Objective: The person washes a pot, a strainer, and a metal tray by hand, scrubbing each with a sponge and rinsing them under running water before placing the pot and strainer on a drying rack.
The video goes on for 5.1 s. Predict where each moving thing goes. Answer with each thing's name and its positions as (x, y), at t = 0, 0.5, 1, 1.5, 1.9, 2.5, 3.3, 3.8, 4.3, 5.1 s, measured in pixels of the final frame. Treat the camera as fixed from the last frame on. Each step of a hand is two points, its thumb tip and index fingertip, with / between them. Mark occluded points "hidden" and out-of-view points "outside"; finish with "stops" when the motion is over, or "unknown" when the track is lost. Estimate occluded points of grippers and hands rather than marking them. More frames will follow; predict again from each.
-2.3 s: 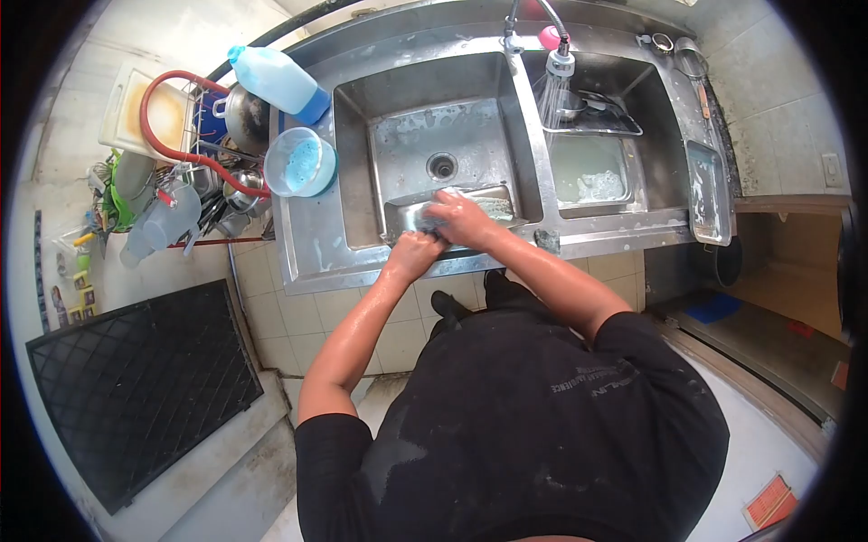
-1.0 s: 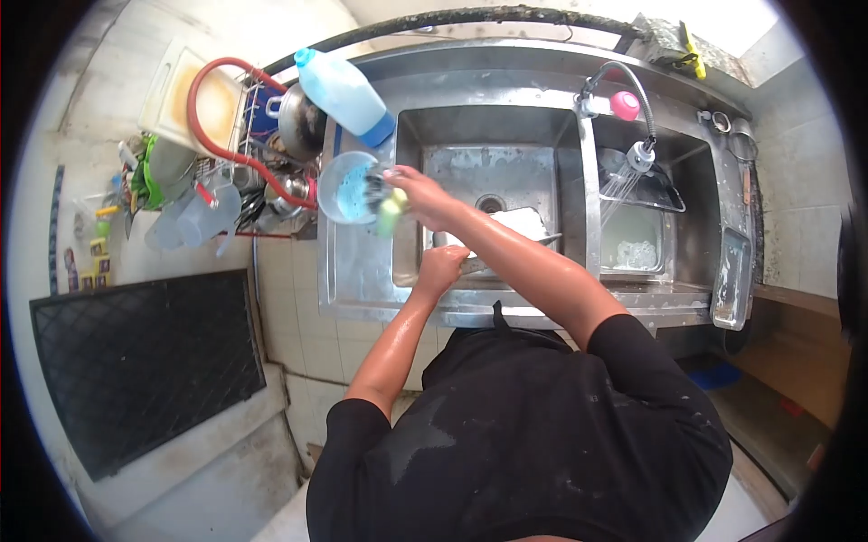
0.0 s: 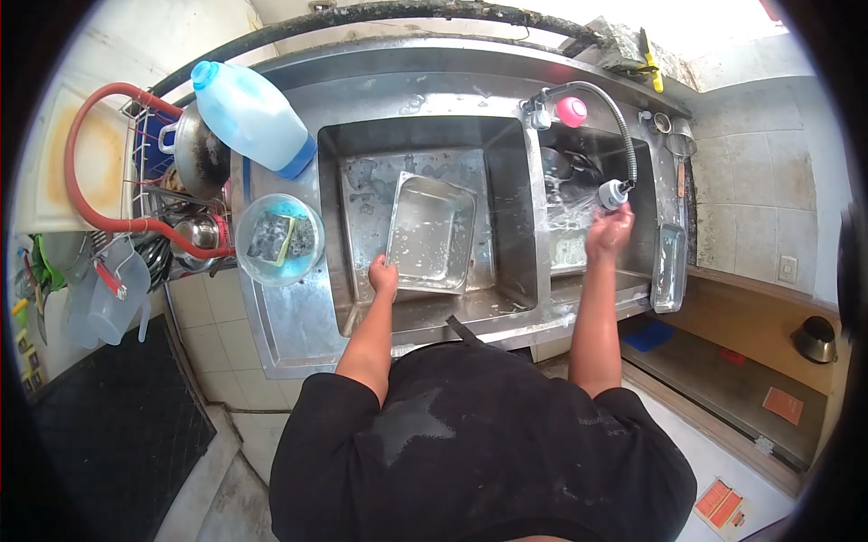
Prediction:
deep rectangular steel tray: (431, 233) (444, 201) (446, 203) (439, 212) (442, 198) (420, 192) (415, 219) (446, 207) (432, 212) (425, 201)
faucet spray head with flexible hose: (613, 194) (511, 185) (483, 171) (516, 189) (521, 194) (501, 177) (520, 194) (518, 198) (527, 201) (542, 202)
left hand: (390, 265)/(390, 261) (405, 237)/(399, 222) (430, 234)/(426, 235) (428, 262)/(429, 263) (449, 233)/(450, 232) (402, 183)/(395, 192) (373, 215)/(374, 220) (416, 209)/(413, 199) (401, 224)/(405, 223) (386, 225)/(393, 220)
right hand: (617, 199)/(614, 190) (517, 177)/(517, 173) (494, 166)/(492, 164) (523, 186)/(525, 182) (532, 183)/(529, 181) (513, 165)/(506, 161) (523, 181)/(519, 178) (524, 179)/(516, 182) (528, 185)/(524, 185) (537, 189)/(537, 187)

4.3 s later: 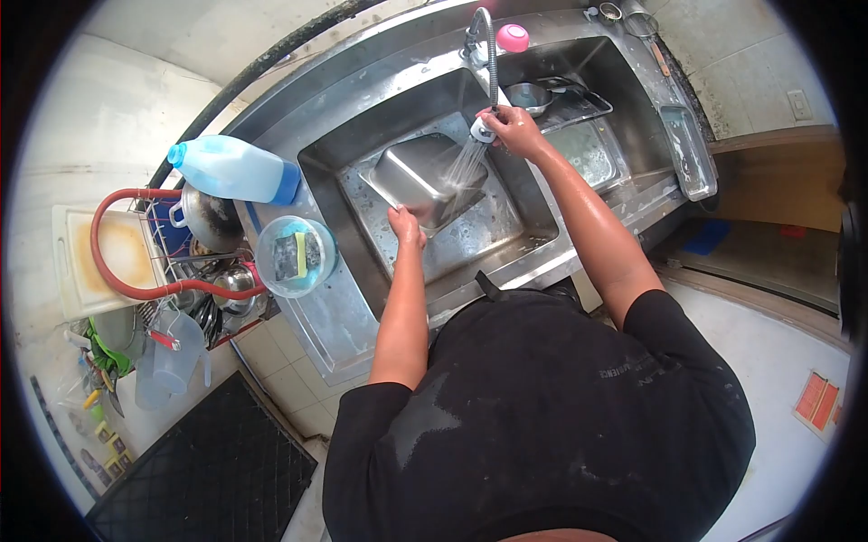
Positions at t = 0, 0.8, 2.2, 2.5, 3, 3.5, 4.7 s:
faucet spray head with flexible hose: (483, 130) (494, 124) (471, 124) (472, 124) (471, 126) (474, 126) (453, 120)
left hand: (400, 205)/(404, 203) (390, 211)/(397, 205) (395, 211)/(391, 227) (432, 216)/(419, 220) (422, 242)/(423, 235) (452, 238)/(447, 236) (449, 172)/(438, 157)
right hand: (481, 116)/(483, 119) (489, 115)/(493, 115) (473, 112)/(468, 113) (473, 111)/(469, 111) (472, 113)/(465, 111) (473, 120)/(471, 113) (453, 116)/(450, 109)

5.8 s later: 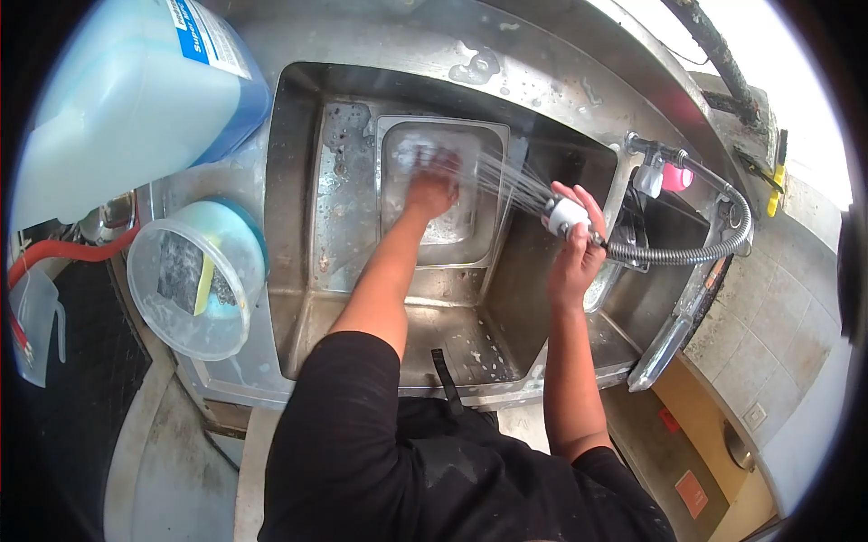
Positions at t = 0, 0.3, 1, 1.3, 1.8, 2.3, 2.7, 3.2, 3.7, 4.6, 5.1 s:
deep rectangular steel tray: (441, 191) (470, 199) (460, 203) (477, 208) (495, 280) (465, 273) (431, 249) (451, 301) (489, 374) (524, 392) (547, 292)
faucet spray head with flexible hose: (567, 218) (597, 279) (594, 276) (594, 276) (583, 313) (592, 329) (608, 319) (605, 341) (618, 371) (636, 365) (636, 365)
left hand: (453, 187)/(459, 164) (478, 195)/(493, 172) (456, 276)/(459, 262) (477, 277)/(480, 273) (515, 258)/(511, 246) (379, 282)/(400, 263) (332, 304)/(356, 274) (353, 360)/(370, 311) (497, 394)/(462, 367) (498, 425)/(499, 431) (523, 403)/(517, 391)
right hand: (582, 224)/(581, 188) (634, 304)/(619, 224) (560, 211)/(561, 231) (597, 231)/(573, 211) (608, 299)/(597, 287) (619, 324)/(602, 310) (623, 319)/(611, 307) (628, 337)/(615, 323) (644, 366)/(629, 351) (584, 346)/(561, 290) (569, 276)/(577, 236)

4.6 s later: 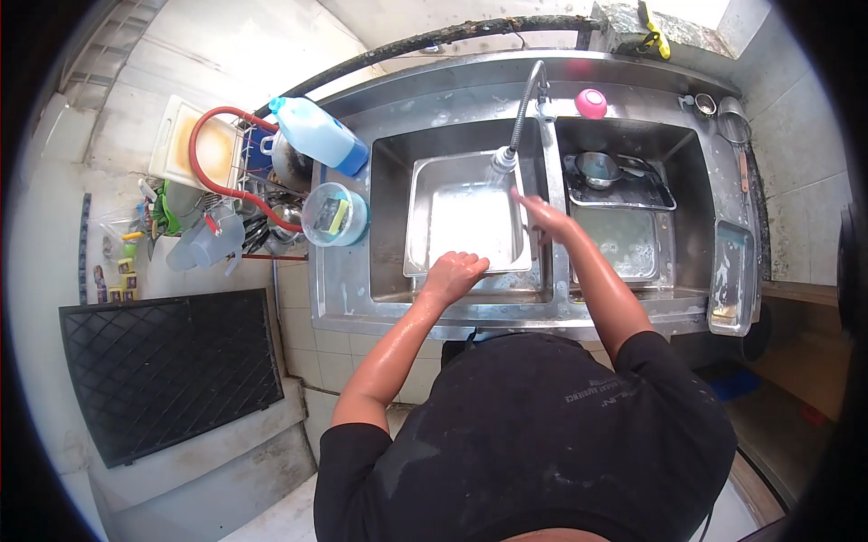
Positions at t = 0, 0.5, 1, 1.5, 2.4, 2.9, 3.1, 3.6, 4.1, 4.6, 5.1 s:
deep rectangular steel tray: (467, 214) (471, 170) (456, 201) (538, 213) (564, 215) (533, 191) (506, 179) (523, 177) (542, 173) (538, 173) (547, 170)
faucet spray head with flexible hose: (503, 160) (503, 160) (503, 160) (503, 160) (529, 175) (588, 175) (577, 177) (582, 166) stops
left hand: (480, 271)/(476, 270) (481, 236)/(465, 218) (395, 163)/(386, 152) (479, 204)/(482, 191) (512, 194)/(512, 182) (483, 182)/(486, 156) (456, 178)/(456, 146) (461, 177)/(464, 159) (473, 180)/(469, 178) (472, 183)/(471, 174) (474, 184)/(473, 170)
right hand: (514, 194)/(528, 199) (523, 185)/(518, 163) (497, 181)/(492, 169) (568, 174)/(570, 165) (527, 166)/(527, 166) (583, 163)/(587, 164) (575, 164)/(580, 165) (592, 204)/(614, 179) (584, 202)/(608, 193) (588, 195)/(610, 184) (584, 194)/(607, 201)

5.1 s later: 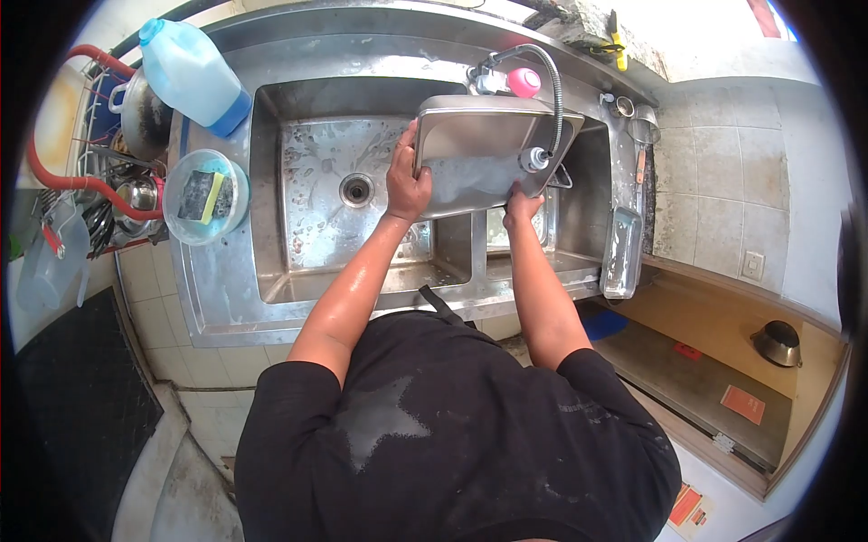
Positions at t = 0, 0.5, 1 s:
deep rectangular steel tray: (491, 153) (497, 150) (477, 142)
left hand: (419, 165)/(422, 148) (426, 158)/(428, 130) (418, 156)/(409, 126)
right hand: (512, 177)/(529, 184) (439, 202)/(447, 192) (455, 207)/(449, 193)

